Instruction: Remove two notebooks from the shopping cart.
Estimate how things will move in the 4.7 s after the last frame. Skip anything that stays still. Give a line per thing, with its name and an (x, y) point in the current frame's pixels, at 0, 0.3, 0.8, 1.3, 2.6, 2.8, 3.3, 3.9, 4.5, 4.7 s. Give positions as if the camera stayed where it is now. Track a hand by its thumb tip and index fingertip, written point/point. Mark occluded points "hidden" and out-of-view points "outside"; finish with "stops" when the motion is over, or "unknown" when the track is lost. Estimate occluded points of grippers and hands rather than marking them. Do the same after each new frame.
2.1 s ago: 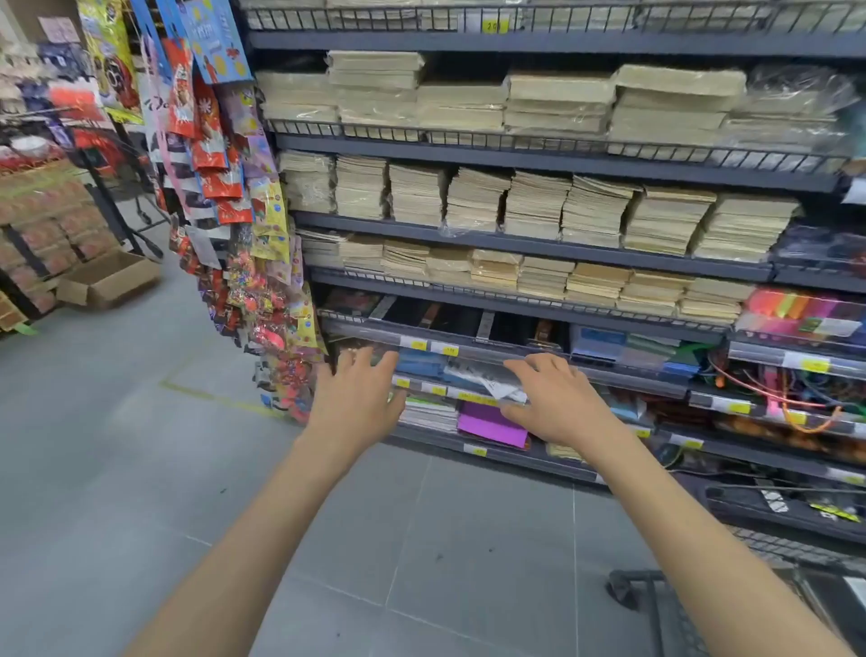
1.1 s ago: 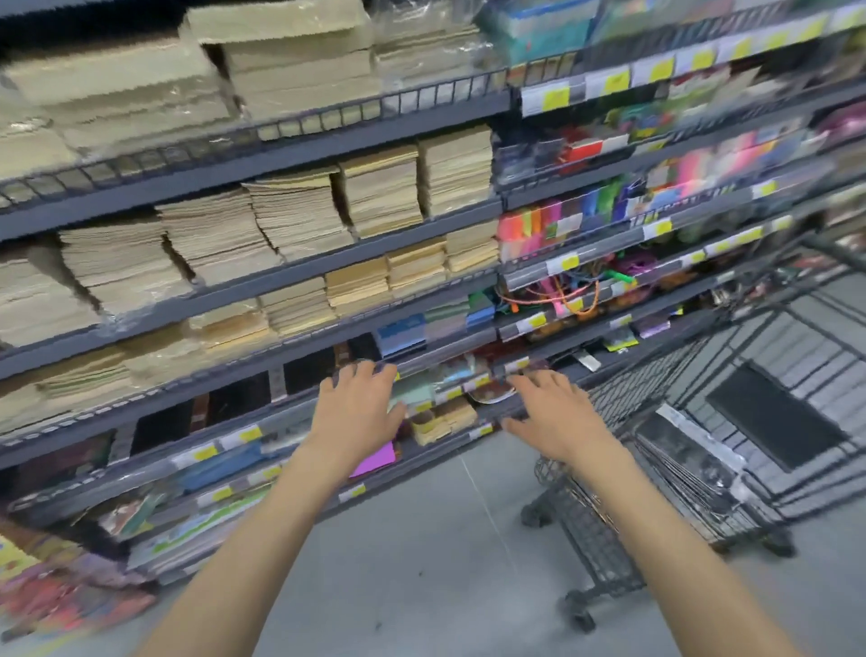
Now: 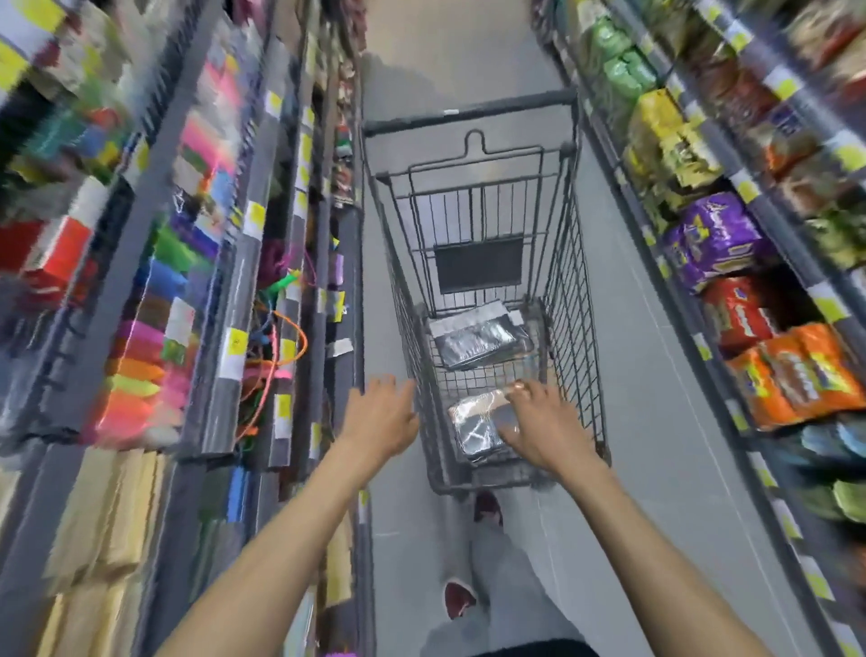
black notebook with white band: (475, 337) (475, 337) (475, 337) (475, 337) (478, 337) (478, 338) (487, 329) (483, 296) (480, 255) (489, 240)
black notebook with orange band: (480, 423) (480, 423) (480, 423) (480, 423) (492, 423) (494, 425) (500, 412) (528, 375) (560, 333) (584, 326)
left hand: (415, 411)/(407, 387) (438, 369)/(433, 354) (453, 323)/(450, 319) (448, 324)/(456, 314) (451, 349)/(445, 323) (450, 353)/(443, 319) (461, 332)/(459, 322) (453, 299)/(461, 297) (439, 264)/(450, 249) (443, 253)/(455, 234)
right hand: (496, 431)/(509, 396) (497, 410)/(506, 390) (495, 401)/(514, 390) (478, 421)/(510, 429) (475, 433)/(493, 454) (474, 437)/(491, 452) (482, 426)/(498, 430) (522, 396)/(532, 391) (549, 366)/(571, 357) (571, 363)/(595, 354)

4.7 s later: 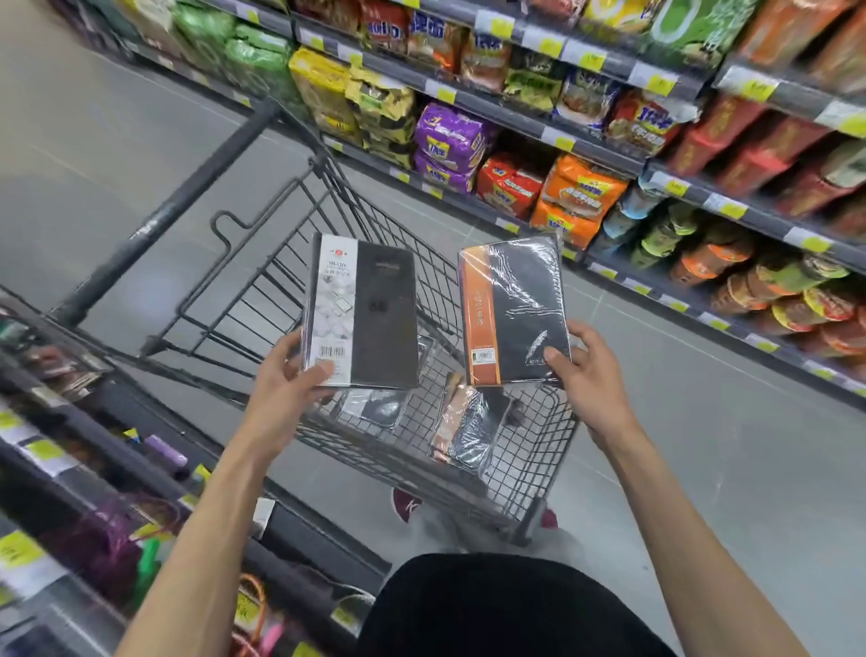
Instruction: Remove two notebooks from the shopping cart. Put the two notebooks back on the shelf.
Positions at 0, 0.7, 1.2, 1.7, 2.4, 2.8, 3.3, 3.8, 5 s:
black notebook with white band: (361, 313) (667, 269) outside outside outside outside outside outside outside
black notebook with orange band: (514, 310) outside outside outside outside outside outside outside outside
left hand: (331, 367)/(317, 336) (605, 342)/(582, 279) outside outside outside outside outside outside outside
right hand: (547, 353)/(553, 327) outside outside outside outside outside outside outside outside

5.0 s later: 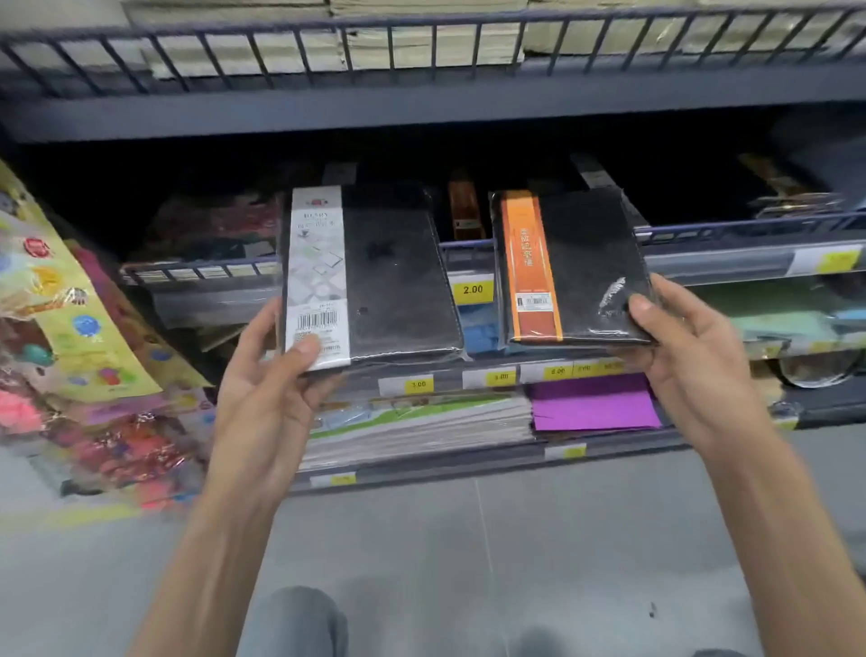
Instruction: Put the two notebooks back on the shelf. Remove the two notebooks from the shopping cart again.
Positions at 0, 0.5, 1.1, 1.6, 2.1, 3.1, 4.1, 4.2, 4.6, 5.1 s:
black notebook with white band: (371, 275) (381, 249) (369, 242) (367, 244) (369, 234) (365, 211) (371, 162) stops
black notebook with orange band: (571, 267) (574, 249) (525, 235) (523, 238) (519, 225) (503, 213) (501, 187) (501, 187) (501, 187) hidden
left hand: (317, 346)/(300, 299) (331, 296)/(318, 266) (313, 271)/(297, 248) (334, 289)/(290, 254) (346, 273)/(295, 244) (339, 242)/(281, 222) (318, 306)/(288, 273) (313, 288)/(284, 260) outside unknown
right hand: (631, 306)/(621, 279) (622, 274)/(615, 257) (568, 245)/(571, 236) (555, 264)/(584, 230) (549, 256)/(581, 217) (526, 232)/(558, 206) (580, 298)/(610, 257) (592, 284)/(623, 242) (846, 35)/(845, 12) unknown

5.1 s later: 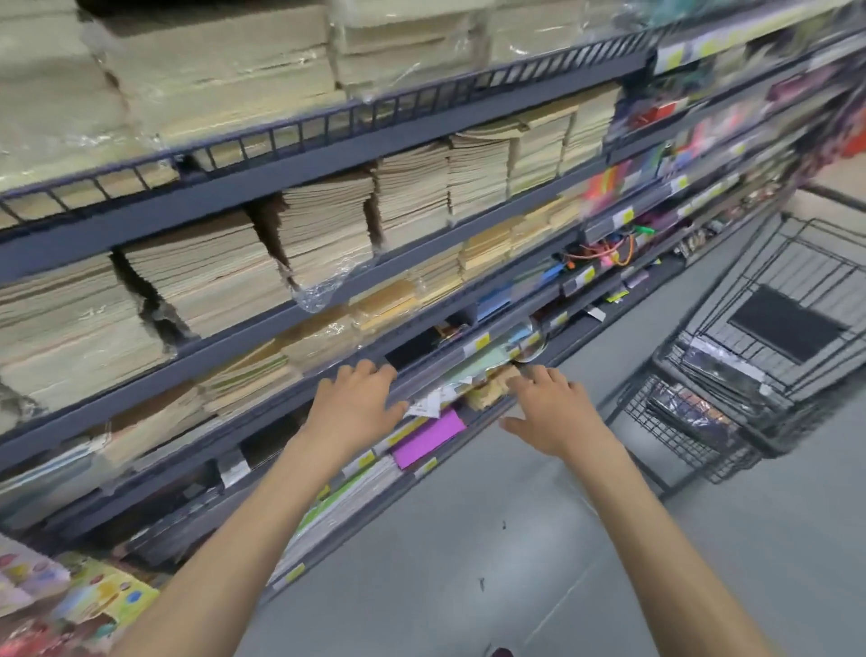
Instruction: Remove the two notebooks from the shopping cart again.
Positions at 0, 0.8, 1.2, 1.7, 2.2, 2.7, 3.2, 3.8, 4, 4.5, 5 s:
black notebook with white band: (724, 366) (724, 366) (724, 366) (724, 366) (724, 366) (724, 366) (724, 366) (724, 366) (725, 369) (737, 368) (751, 364)
left hand: (407, 398)/(394, 373) (652, 314)/(635, 299) (692, 275)/(687, 264) (740, 286)/(737, 282) (763, 300)/(762, 298) (736, 319)/(743, 324) (711, 339)/(729, 352) (688, 346)/(740, 357) (693, 345)/(741, 356) (705, 343)/(746, 354) (726, 341)/(757, 349)
right hand: (499, 415)/(511, 378) (721, 370)/(740, 351) (735, 331)/(763, 324) (760, 344)/(792, 345) (775, 347)/(794, 358) (715, 376)/(717, 385) (681, 393)/(694, 409) (669, 391)/(689, 418) (668, 392)/(691, 420) (669, 393)/(687, 428) (680, 394)/(691, 413)

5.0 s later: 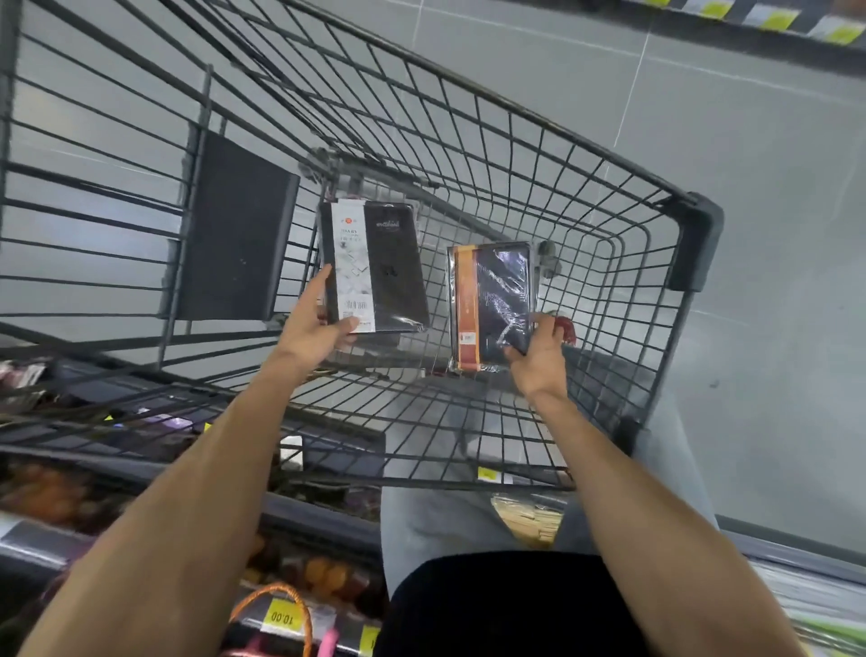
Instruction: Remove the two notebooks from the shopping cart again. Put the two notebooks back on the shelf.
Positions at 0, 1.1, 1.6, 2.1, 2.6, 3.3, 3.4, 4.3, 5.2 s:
black notebook with white band: (375, 267) (289, 230) (224, 108) outside hidden hidden hidden hidden outside
black notebook with orange band: (491, 306) (529, 239) (760, 100) hidden hidden hidden hidden hidden outside
left hand: (354, 326)/(329, 264) (255, 320)/(201, 264) (123, 318)/(50, 216) (551, 390)/(483, 109) unknown
right hand: (511, 351)/(531, 322) (582, 268)/(578, 188) outside unknown

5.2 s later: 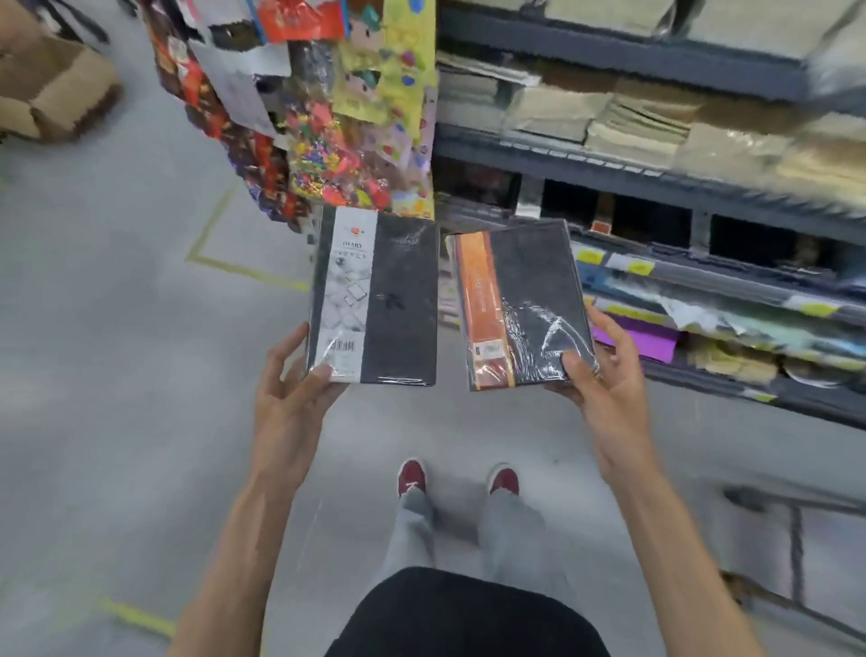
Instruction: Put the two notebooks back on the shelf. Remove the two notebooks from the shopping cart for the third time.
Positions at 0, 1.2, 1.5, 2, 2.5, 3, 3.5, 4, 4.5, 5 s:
black notebook with white band: (374, 297) (528, 239) (535, 231) (546, 221) (546, 216) (546, 212) (549, 202) (548, 194) stops
black notebook with orange band: (522, 305) (618, 265) (619, 256) (622, 250) (621, 244) (620, 235) (622, 224) stops
left hand: (328, 368)/(312, 329) (495, 273)/(488, 248) (506, 259)/(499, 238) (517, 246)/(508, 227) (523, 242)/(512, 221) (530, 234)/(511, 216) (531, 222)/(512, 206) (531, 214)/(511, 199) (522, 237)/(511, 223) (521, 272)/(515, 249)
right hand: (563, 354)/(590, 311) (634, 301)/(652, 284) (632, 287)/(650, 272) (639, 271)/(657, 259) (626, 267)/(658, 248) (629, 256)/(653, 246) (629, 244)/(654, 237) (629, 238)/(653, 230) (623, 265)/(655, 247) (598, 305)/(620, 282)

